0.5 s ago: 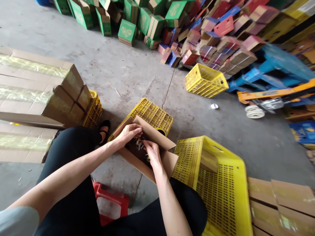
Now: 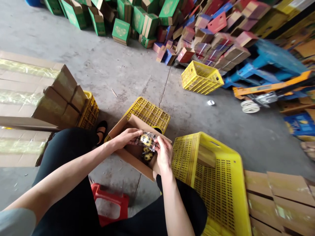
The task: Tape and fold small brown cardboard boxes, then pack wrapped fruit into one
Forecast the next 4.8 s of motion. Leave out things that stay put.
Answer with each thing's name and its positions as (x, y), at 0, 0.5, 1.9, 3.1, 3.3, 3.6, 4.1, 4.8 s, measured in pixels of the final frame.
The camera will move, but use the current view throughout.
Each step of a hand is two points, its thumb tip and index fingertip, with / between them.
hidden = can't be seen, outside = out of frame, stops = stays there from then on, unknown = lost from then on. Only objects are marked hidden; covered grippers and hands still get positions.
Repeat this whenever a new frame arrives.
left hand: (144, 131)/(144, 133) (145, 130)/(141, 134) (146, 133)/(148, 129) (146, 135)/(147, 133) (145, 134)/(146, 132) (144, 126)/(147, 133) (146, 134)/(146, 135) (146, 141)/(147, 130)
right hand: (158, 135)/(155, 140) (158, 139)/(158, 136) (157, 139)/(156, 133) (158, 137)/(155, 135) (155, 137)/(153, 133) (156, 137)/(153, 135) (158, 137)/(154, 133) (156, 139)/(159, 131)

